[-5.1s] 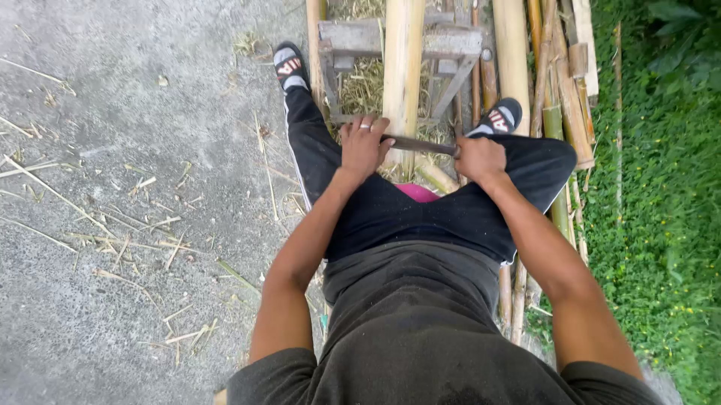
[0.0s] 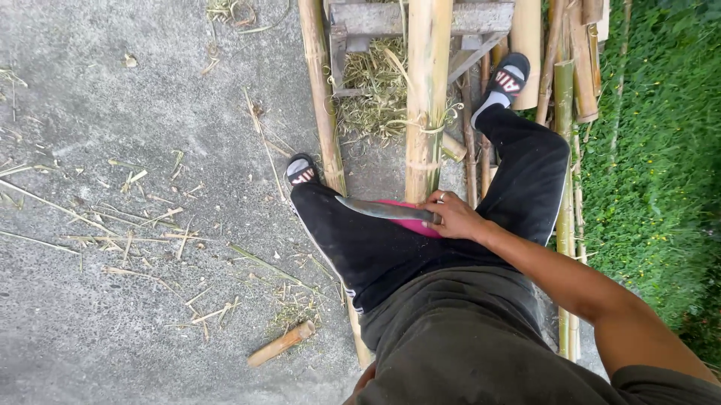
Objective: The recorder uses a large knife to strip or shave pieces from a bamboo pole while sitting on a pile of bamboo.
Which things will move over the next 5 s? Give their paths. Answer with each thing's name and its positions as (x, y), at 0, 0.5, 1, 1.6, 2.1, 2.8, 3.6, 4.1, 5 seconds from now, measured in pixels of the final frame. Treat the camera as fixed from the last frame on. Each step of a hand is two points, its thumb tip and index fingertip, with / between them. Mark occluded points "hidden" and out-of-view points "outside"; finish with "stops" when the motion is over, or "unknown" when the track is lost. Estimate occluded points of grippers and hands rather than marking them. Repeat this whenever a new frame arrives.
large knife: (394, 211) (439, 159) (469, 152) (459, 176) (457, 149) (459, 102) (457, 154) (458, 140) (457, 166)
right hand: (428, 224)/(417, 207) (454, 193)/(465, 185) (496, 177)/(502, 167) (481, 193)/(487, 176) (492, 164)/(493, 151) (499, 120)/(500, 103) (490, 162)/(495, 150) (494, 155)/(495, 142) (490, 172)/(491, 160)

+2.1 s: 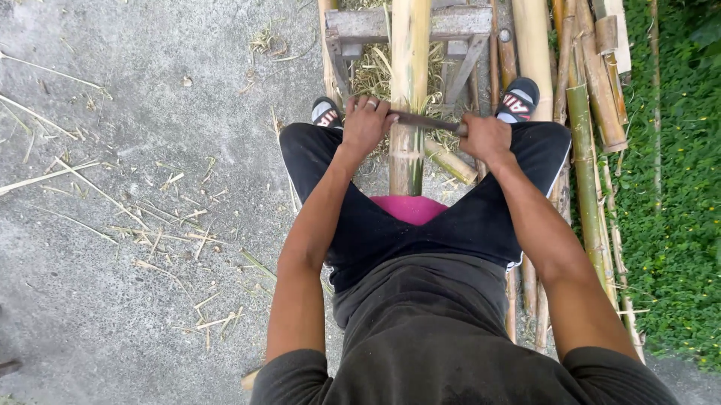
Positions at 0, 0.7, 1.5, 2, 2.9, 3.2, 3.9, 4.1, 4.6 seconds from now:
large knife: (424, 121) (425, 78) (424, 127) (426, 114) (427, 141) (430, 80) (427, 148) (428, 104) (423, 120)
left hand: (396, 117)/(383, 111) (396, 73)/(381, 71) (397, 122)/(382, 122) (399, 112)/(387, 111) (401, 135)/(387, 133) (406, 77)/(389, 73) (401, 142)/(387, 141) (403, 100)/(389, 99) (395, 115)/(382, 111)
right hand: (462, 140)/(463, 129) (465, 96)/(467, 82) (461, 140)/(467, 129) (465, 133)/(466, 122) (464, 153)/(466, 142) (466, 99)/(473, 92) (462, 158)/(465, 145) (464, 119)/(468, 110) (463, 134)/(468, 123)

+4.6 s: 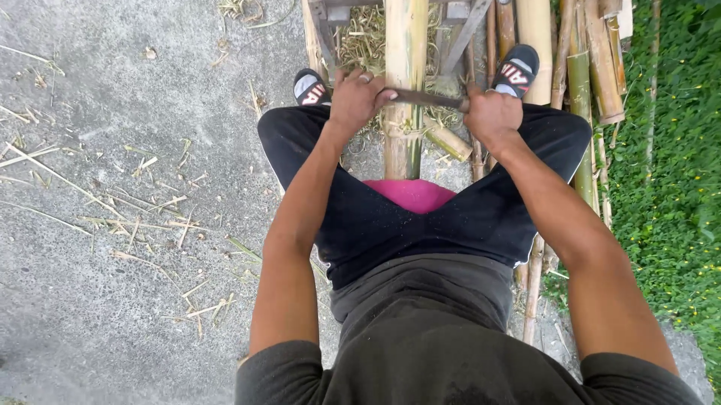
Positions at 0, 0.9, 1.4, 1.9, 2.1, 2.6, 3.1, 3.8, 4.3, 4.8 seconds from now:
large knife: (425, 98) (428, 106) (425, 108) (429, 81) (431, 59) (433, 61) (427, 124) (430, 108) (428, 132) (436, 65)
left hand: (395, 93)/(379, 88) (400, 103)/(382, 103) (399, 107)/(379, 105) (402, 72)/(386, 68) (408, 49)/(388, 48) (412, 49)/(379, 57) (411, 120)/(378, 121) (415, 110)/(382, 113) (408, 129)/(380, 132) (420, 56)/(387, 65)
right hand: (469, 113)/(474, 100) (467, 123)/(470, 108) (465, 123)/(471, 114) (472, 99)/(477, 86) (472, 79)/(476, 65) (467, 71)/(472, 55) (462, 130)/(463, 121) (466, 109)/(471, 107) (463, 131)/(467, 125) (472, 83)/(476, 68)

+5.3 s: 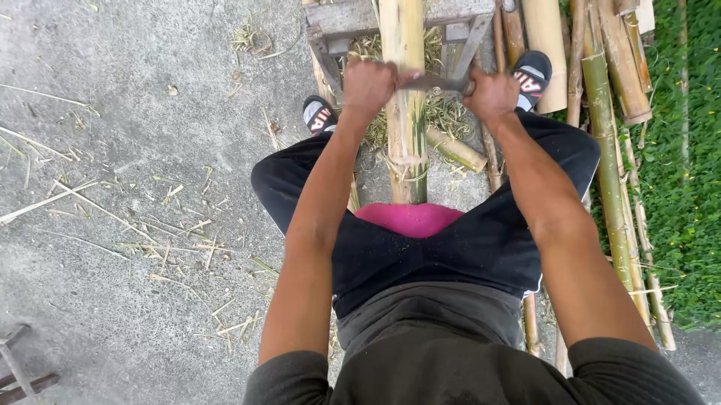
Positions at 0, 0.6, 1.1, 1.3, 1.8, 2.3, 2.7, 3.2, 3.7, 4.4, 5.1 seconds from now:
large knife: (430, 81) (454, 149) (511, 125) (509, 129) (507, 116) (512, 109) (497, 101) (498, 89) (500, 95) (458, 108) (428, 59)
thick pale shaved bamboo pole: (404, 93) (404, 93) (404, 93) (404, 93) (403, 101) (403, 86) (403, 74) (405, 71) (407, 88) (407, 97) (407, 97)
left hand: (417, 77)/(382, 86) (401, 173)/(395, 159) (406, 200)/(404, 195) (388, 209)/(384, 208) (415, 185)/(390, 153) (430, 171)/(379, 141) (424, 165)/(379, 134) (428, 159)/(389, 137) (411, 77)/(383, 68) (342, 140)/(316, 115) (401, 58)/(380, 60)
right hand: (467, 96)/(472, 82) (505, 157)/(510, 153) (561, 148)/(563, 144) (560, 147)/(563, 143) (556, 144)/(561, 137) (557, 138)/(560, 129) (548, 121)/(550, 114) (548, 107)/(550, 96) (547, 117)/(554, 109) (511, 123)/(512, 114) (472, 77)/(478, 65)

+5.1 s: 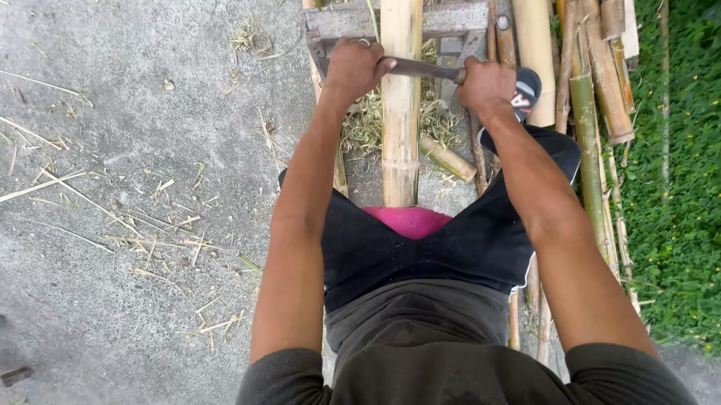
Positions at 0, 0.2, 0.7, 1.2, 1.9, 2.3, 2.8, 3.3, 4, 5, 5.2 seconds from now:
large knife: (421, 69) (421, 89) (420, 162) (422, 98) (420, 139) (418, 152) (420, 126) (423, 155) (464, 152) (414, 91) (409, 57)
left hand: (395, 66)/(374, 67) (397, 83)/(377, 81) (394, 158)/(378, 159) (401, 92)/(381, 94) (393, 135)/(379, 137) (393, 147)/(376, 149) (398, 129)/(383, 131) (399, 157)/(385, 157) (387, 213)/(390, 214) (378, 80)/(369, 76) (373, 45)/(365, 42)
right hand: (462, 90)/(469, 79) (461, 107)/(468, 95) (457, 164)/(462, 158) (461, 114)/(468, 104) (457, 148)/(463, 141) (454, 151)/(461, 150) (461, 137)/(465, 130) (456, 161)/(461, 158) (508, 177)/(508, 165) (461, 103)/(468, 101) (460, 76)/(469, 69)

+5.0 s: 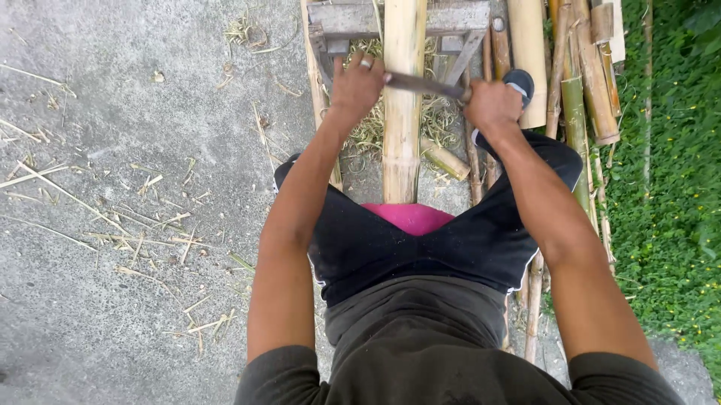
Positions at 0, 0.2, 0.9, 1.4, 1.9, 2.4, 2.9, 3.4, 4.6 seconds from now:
large knife: (421, 84) (418, 50) (416, 167) (417, 138) (424, 89) (426, 153) (424, 159) (424, 143) (437, 164)
left hand: (386, 72)/(376, 67) (383, 36)/(374, 33) (387, 160)/(374, 156) (390, 137)/(378, 132) (396, 86)/(380, 83) (400, 148)/(385, 146) (398, 158)/(384, 155) (404, 139)/(389, 133) (372, 184)/(365, 163)
right hand: (467, 97)/(474, 95) (467, 70)/(476, 64) (463, 165)/(466, 157) (464, 150)/(473, 143) (468, 107)/(476, 101) (471, 163)/(473, 150) (470, 162)/(472, 155) (463, 146)/(464, 139) (483, 188)/(484, 177)

